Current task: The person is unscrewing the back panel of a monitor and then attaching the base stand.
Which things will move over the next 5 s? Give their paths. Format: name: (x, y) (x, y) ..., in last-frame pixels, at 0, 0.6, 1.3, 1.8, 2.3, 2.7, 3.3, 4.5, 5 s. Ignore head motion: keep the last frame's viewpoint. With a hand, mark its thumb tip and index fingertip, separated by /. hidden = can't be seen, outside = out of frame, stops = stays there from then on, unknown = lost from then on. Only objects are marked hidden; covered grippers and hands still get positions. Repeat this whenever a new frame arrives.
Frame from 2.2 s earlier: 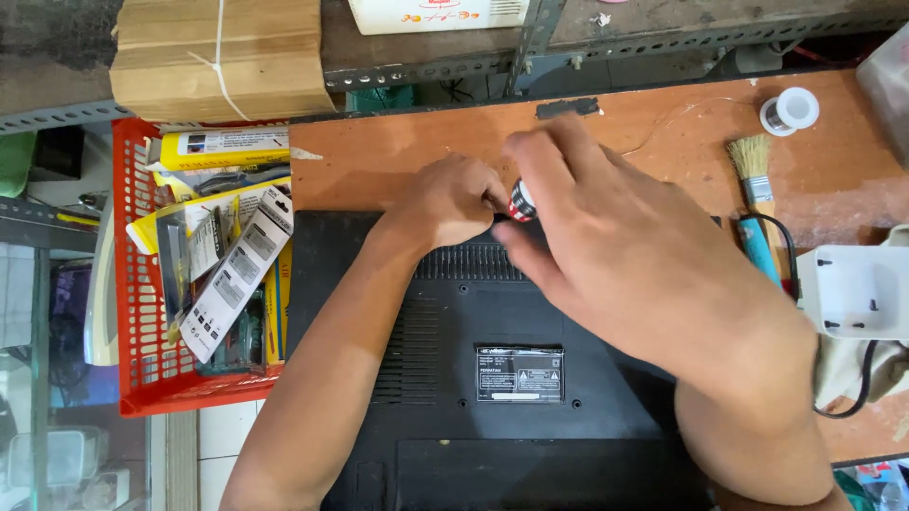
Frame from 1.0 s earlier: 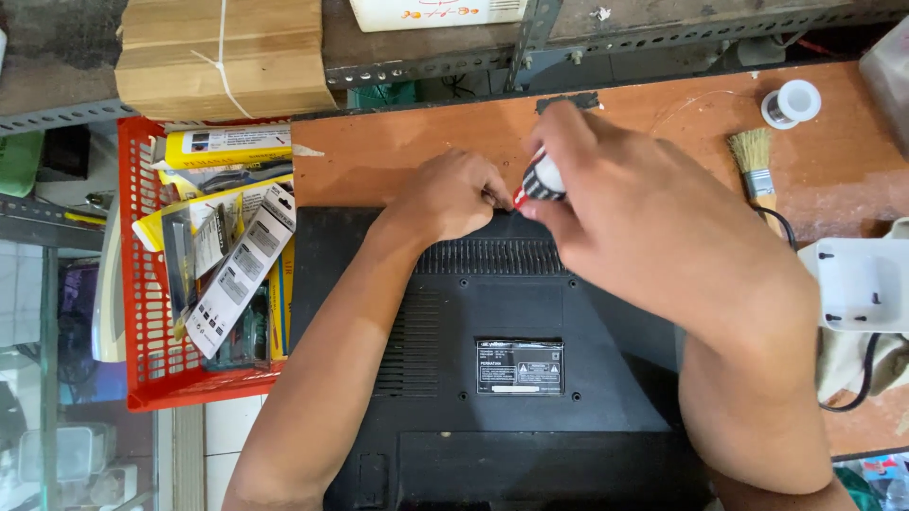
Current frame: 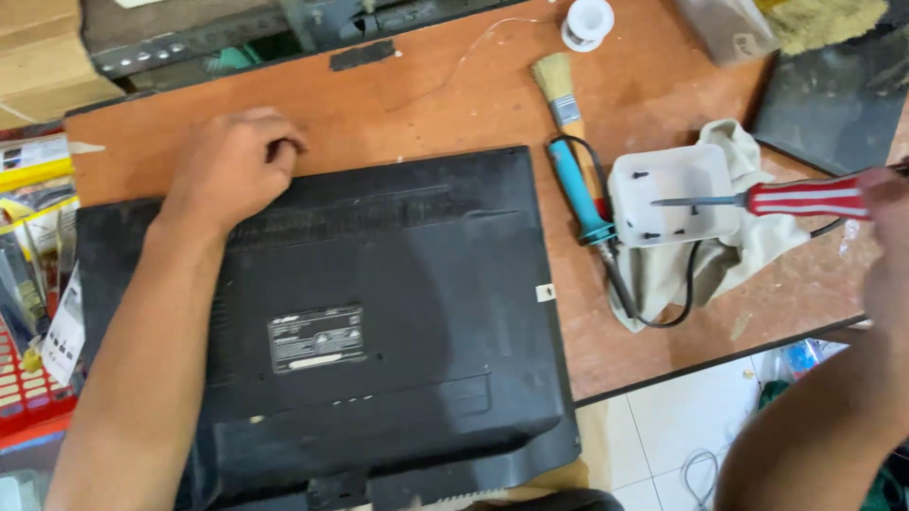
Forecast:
stars-and-stripes screwdriver: (802, 197) (807, 233) (785, 250) (765, 266) (744, 255) (770, 228) (750, 170) (567, 193) (516, 210)
white plastic screw tub: (673, 194) (673, 194) (686, 186) (614, 199) (596, 207) (553, 202) (585, 108) (532, 88) (532, 88)
small black screw: hidden hidden hidden hidden (610, 220) (574, 213) (537, 188) (368, 246) (335, 259)
left hand: (276, 144)/(304, 152) (255, 147)/(272, 154) (645, 256)/(665, 132) (566, 277)/(591, 146) (556, 280)/(565, 156) (532, 280)/(514, 150) (560, 183)/(547, 64) (351, 268)/(379, 231) (302, 270)/(319, 249)
right hand: (886, 184)/(873, 187) (853, 237)/(840, 246) unknown

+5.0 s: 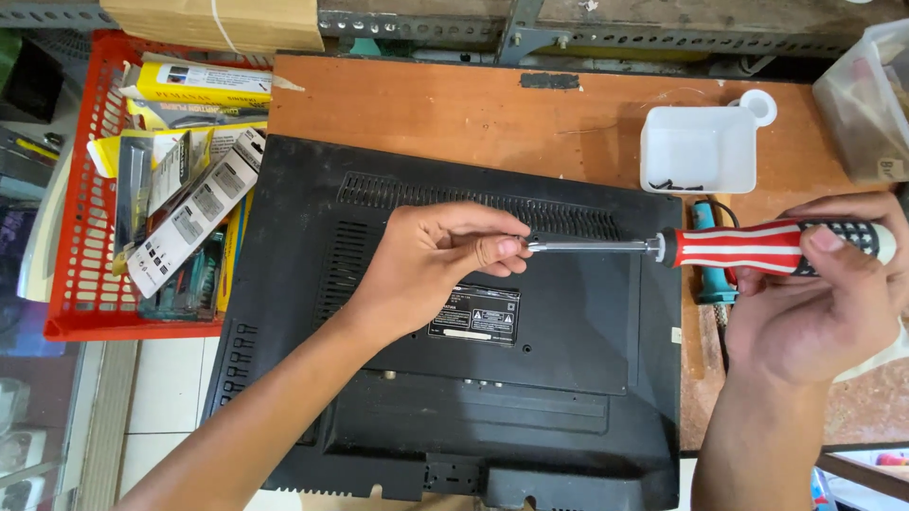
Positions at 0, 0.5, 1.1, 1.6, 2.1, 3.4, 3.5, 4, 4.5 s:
stars-and-stripes screwdriver: (724, 247) (710, 244) (692, 240) (678, 234) (665, 243) (637, 215) (642, 204) (593, 117) (540, 112)
small black screw: (525, 246) (508, 228) (493, 213) (483, 201) (470, 194) (453, 196) (459, 201) (389, 149) (352, 157)
black monitor: (454, 324) (454, 324) (454, 324) (454, 324) (454, 324) (454, 324) (454, 324) (454, 324) (477, 320)
left hand: (512, 245)/(523, 232) (494, 230)/(506, 211) (478, 217)/(487, 192) (470, 211)/(477, 186) (455, 203)/(462, 176) (441, 202)/(450, 181) (445, 210)/(453, 172) (246, 140)/(265, 119) (259, 171)/(274, 149)
right hand: (817, 241)/(797, 235) (800, 247)/(792, 236) (776, 250)/(777, 222) (756, 248)/(764, 219) (738, 291)/(780, 239) (735, 217)/(740, 200) (753, 195)/(749, 188) (687, 84)/(676, 80) (615, 79)/(612, 72)

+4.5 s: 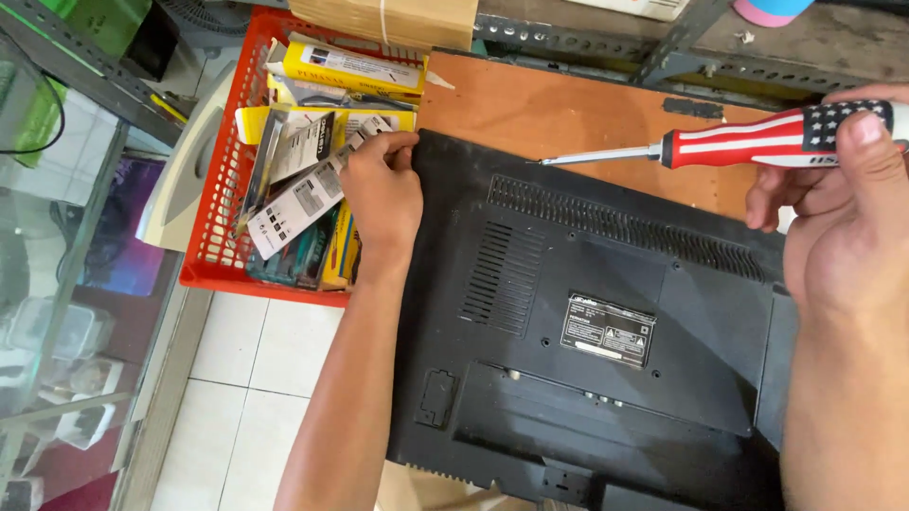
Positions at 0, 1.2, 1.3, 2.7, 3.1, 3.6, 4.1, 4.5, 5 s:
stars-and-stripes screwdriver: (739, 143) (571, 90) (576, 96) (558, 119) (552, 119) (556, 121) (560, 124) (547, 123) (520, 67)
small black screw: (535, 162) (471, 121) (471, 121) hidden hidden hidden hidden hidden hidden
black monitor: (596, 334) (641, 346) stops
left hand: (401, 158)/(419, 139) (452, 133)/(465, 122) (457, 139)/(469, 131) (444, 170)/(478, 145) (454, 159)/(476, 147) (454, 139)/(468, 148) (470, 152)/(479, 152) stops
right hand: (860, 125)/(827, 114) (585, 86)/(611, 46) (596, 100)/(622, 49) (572, 153)/(595, 80) (565, 155)/(591, 83) (568, 156)/(595, 83) (573, 160)/(602, 84) (553, 168)/(585, 82) (548, 95)/(535, 27)

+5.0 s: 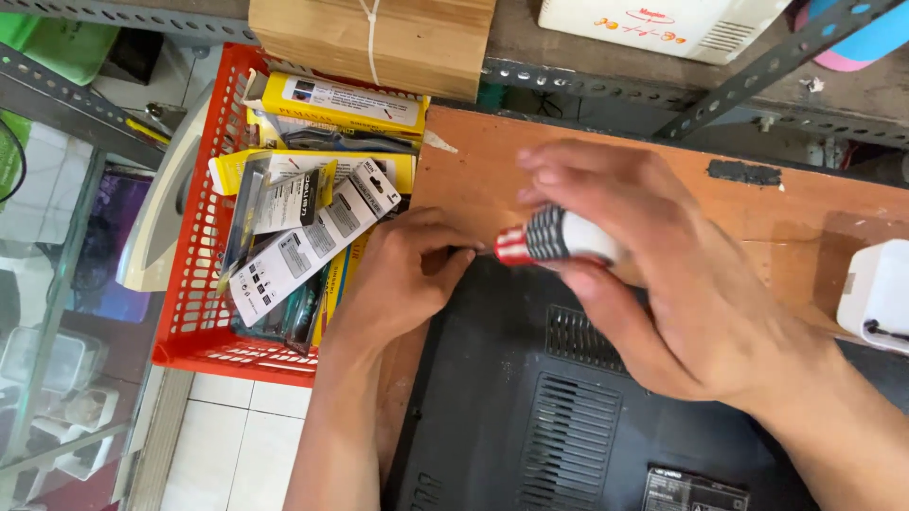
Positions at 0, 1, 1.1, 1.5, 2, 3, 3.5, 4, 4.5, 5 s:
stars-and-stripes screwdriver: (537, 238) (502, 259) (503, 253) (498, 257) (468, 276) (492, 230) (473, 267) (476, 274) (475, 260) (500, 229)
left hand: (464, 253)/(484, 254) (454, 253)/(483, 251) (445, 258)/(444, 266) (452, 261)/(453, 267) (448, 270)/(455, 282) (459, 252)/(485, 251) (460, 251)/(478, 262) (462, 250)/(474, 257) (459, 253)/(484, 250) (460, 254)/(486, 248)
right hand: (574, 277)/(559, 189) (491, 289)/(503, 231) (475, 315)/(456, 256) (445, 335)/(425, 279) (438, 304)/(439, 251) (469, 251)/(479, 192) (481, 291)/(427, 221) (505, 294)/(441, 249) (496, 270)/(454, 218) (460, 255)/(492, 200)

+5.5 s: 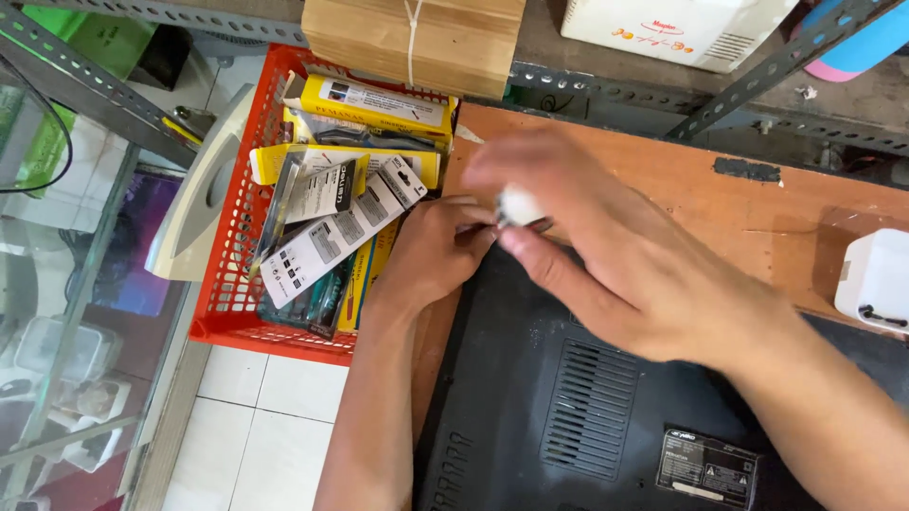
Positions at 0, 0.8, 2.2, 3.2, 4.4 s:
stars-and-stripes screwdriver: (517, 207) (535, 174) (541, 189) (544, 178) (543, 187)
right hand: (509, 245)/(481, 186) (551, 190)/(524, 135) (547, 210)/(543, 162) (513, 193)/(550, 130) (554, 206)/(549, 140)

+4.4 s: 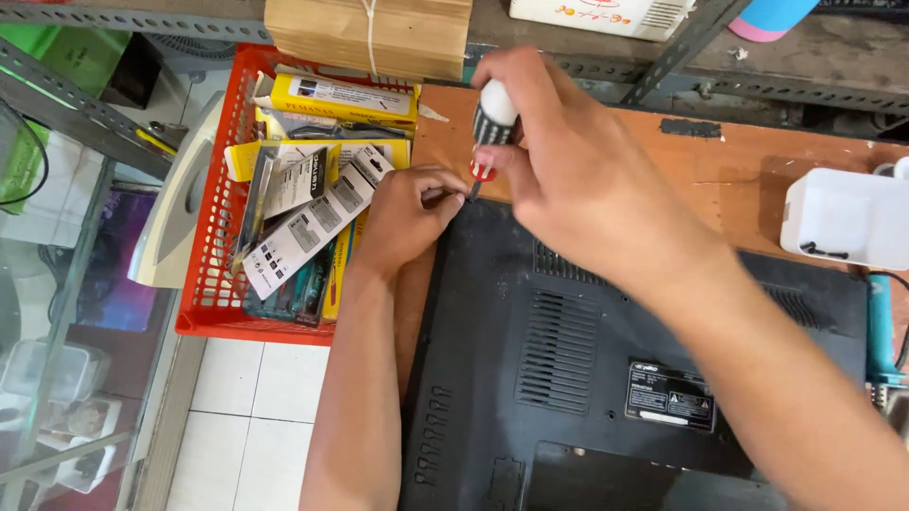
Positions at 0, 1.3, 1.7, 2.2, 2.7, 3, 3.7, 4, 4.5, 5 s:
stars-and-stripes screwdriver: (490, 135) hidden (754, 446) outside outside outside outside outside outside outside
small black screw: hidden hidden hidden hidden (567, 459) (562, 460) (580, 421) (577, 420) (566, 411) (567, 424)
left hand: (457, 199)/(474, 196) (431, 198)/(445, 174) (485, 347)/(484, 320) (521, 425)/(522, 399) (551, 442)/(569, 435) (552, 436)/(568, 433) (573, 432)/(561, 421) (572, 430)/(559, 422) (563, 423)/(551, 426) (563, 433)/(545, 439)

